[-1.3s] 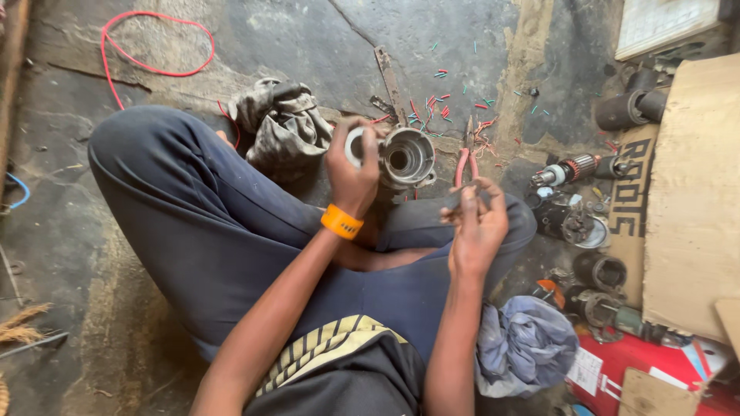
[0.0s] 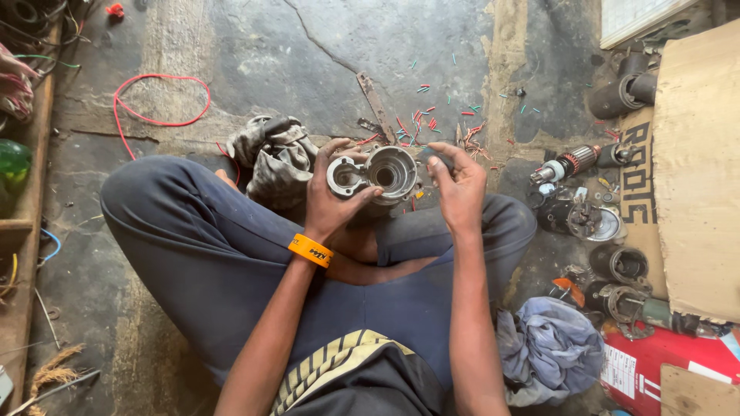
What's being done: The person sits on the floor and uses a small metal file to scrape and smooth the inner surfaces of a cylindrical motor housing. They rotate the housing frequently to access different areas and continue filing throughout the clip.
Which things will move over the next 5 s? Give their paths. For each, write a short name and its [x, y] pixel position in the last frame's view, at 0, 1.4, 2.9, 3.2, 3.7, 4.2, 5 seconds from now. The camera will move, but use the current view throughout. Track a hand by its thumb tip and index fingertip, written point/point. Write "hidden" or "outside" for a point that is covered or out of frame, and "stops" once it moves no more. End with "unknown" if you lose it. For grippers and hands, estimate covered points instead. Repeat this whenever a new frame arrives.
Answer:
gray metal motor housing: [377, 176] [372, 174] [381, 167] [382, 170] [377, 166] [377, 160] [381, 158]
small blue-handled metal file: [430, 158] [425, 177] [437, 159] [439, 164] [433, 163] [430, 158] [434, 154]
left hand: [382, 189]/[348, 141] [377, 198]/[360, 160] [380, 195]/[368, 150] [381, 195]/[367, 151] [375, 191]/[367, 146] [380, 181]/[370, 139] [385, 179]/[374, 136]
right hand: [430, 160]/[429, 145] [424, 170]/[418, 165] [435, 154]/[430, 150] [438, 159]/[434, 154] [432, 158]/[431, 160] [425, 149]/[422, 143] [431, 149]/[430, 143]

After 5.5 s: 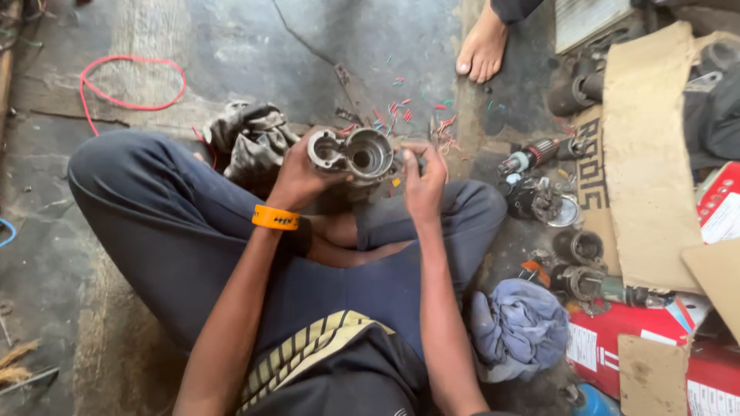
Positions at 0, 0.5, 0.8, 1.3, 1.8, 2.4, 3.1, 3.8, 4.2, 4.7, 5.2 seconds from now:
small blue-handled metal file: [408, 157] [411, 153] [411, 151] [414, 159] [415, 160] [410, 156] [412, 159] [410, 162] [408, 174] [403, 200] [408, 164]
right hand: [407, 152]/[404, 148] [411, 152]/[408, 148] [412, 147]/[408, 143] [413, 153]/[411, 148] [413, 154]/[410, 151] [409, 150]/[405, 147] [411, 151]/[408, 151] [411, 156]/[407, 157] [412, 157]/[407, 157] [403, 193]/[400, 188] [407, 163]/[408, 153]

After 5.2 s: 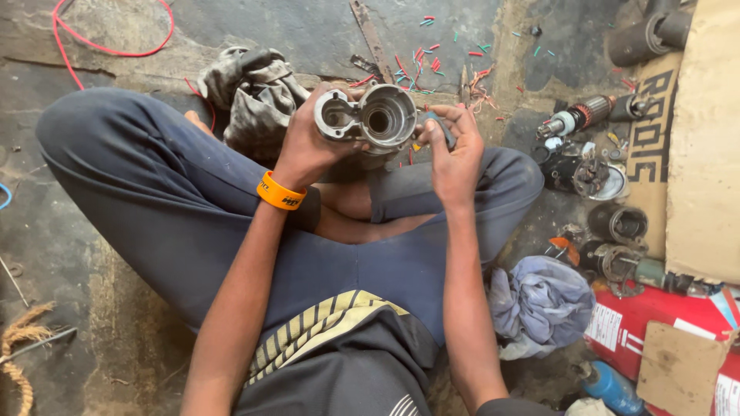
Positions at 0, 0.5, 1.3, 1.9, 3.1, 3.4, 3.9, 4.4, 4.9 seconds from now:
gray metal motor housing: [370, 117] [377, 115] [374, 117] [379, 113] [385, 111] stops
small blue-handled metal file: [432, 124] [437, 103] [438, 115] [444, 117] [438, 133] stops
left hand: [371, 148]/[355, 99] [375, 144]/[360, 97] [371, 148]/[358, 98] [378, 140]/[364, 93] [381, 137]/[358, 97] [384, 138]/[359, 100] stops
right hand: [431, 122]/[433, 110] [434, 104]/[431, 96] [435, 114]/[433, 104] [438, 119]/[434, 122] [437, 127]/[434, 131] [433, 130]/[441, 122] stops

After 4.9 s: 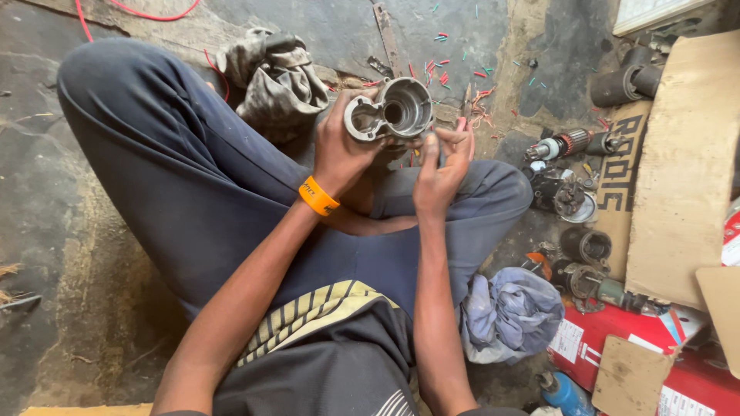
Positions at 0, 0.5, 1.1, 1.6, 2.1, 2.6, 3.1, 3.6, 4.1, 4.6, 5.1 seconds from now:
gray metal motor housing: [392, 111] [393, 111] [386, 117] [367, 145] [377, 170] [372, 147] [367, 124] [369, 117] [379, 110] stops
small blue-handled metal file: [434, 141] [438, 135] [411, 168] [443, 204] [463, 230] [436, 167] [425, 118] [425, 137] [434, 124] stops
left hand: [391, 136]/[371, 96] [392, 136]/[369, 97] [384, 141]/[366, 100] [365, 173]/[341, 132] [365, 194]/[345, 145] [372, 173]/[351, 131] [369, 155]/[350, 111] [361, 146]/[358, 98] [368, 140]/[369, 91] stops
right hand: [430, 137]/[437, 133] [436, 128]/[442, 127] [412, 162]/[417, 159] [446, 200]/[450, 197] [465, 223]/[471, 224] [443, 169]/[441, 162] [427, 118]/[424, 112] [423, 133]/[422, 128] [434, 119]/[432, 117] stops

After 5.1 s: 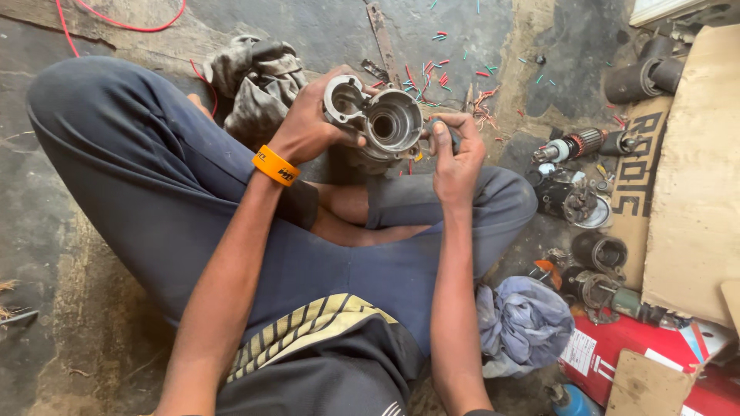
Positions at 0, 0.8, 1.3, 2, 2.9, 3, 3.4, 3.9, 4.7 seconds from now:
left hand: [366, 146]/[368, 95] [365, 144]/[363, 93] [369, 142]/[368, 93] [380, 142]/[367, 92] [376, 139]/[366, 87] [375, 142]/[365, 91] [380, 144]/[366, 94] stops
right hand: [437, 122]/[434, 120] [431, 125]/[430, 124] [438, 123]/[434, 126] [440, 131]/[437, 130] [443, 117]/[439, 123] [442, 111]/[437, 117] [444, 120]/[439, 126] [447, 120]/[443, 129] [441, 132]/[438, 141]

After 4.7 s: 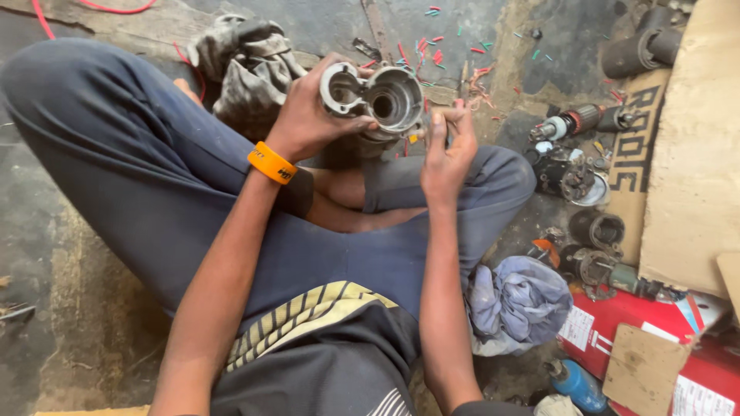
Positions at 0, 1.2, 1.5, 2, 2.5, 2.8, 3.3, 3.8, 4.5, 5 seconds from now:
small blue-handled metal file: [438, 122] [436, 157] [452, 142] [446, 124] [444, 112] [444, 121] [435, 119] [434, 119] [429, 126] [424, 123]
left hand: [376, 122]/[361, 73] [387, 124]/[362, 78] [386, 132]/[361, 88] [387, 132]/[360, 90] [386, 130]/[359, 89] [387, 128]/[362, 85] [376, 126]/[355, 87] [373, 128]/[353, 86] [374, 129]/[352, 85] [372, 124]/[350, 81]
right hand: [437, 113]/[434, 122] [434, 143]/[430, 141] [453, 134]/[451, 122] [446, 117]/[445, 110] [443, 106]/[444, 97] [442, 110]/[442, 100] [434, 113]/[432, 109] [435, 115]/[435, 109] [426, 122]/[425, 115] [425, 121]/[422, 120]

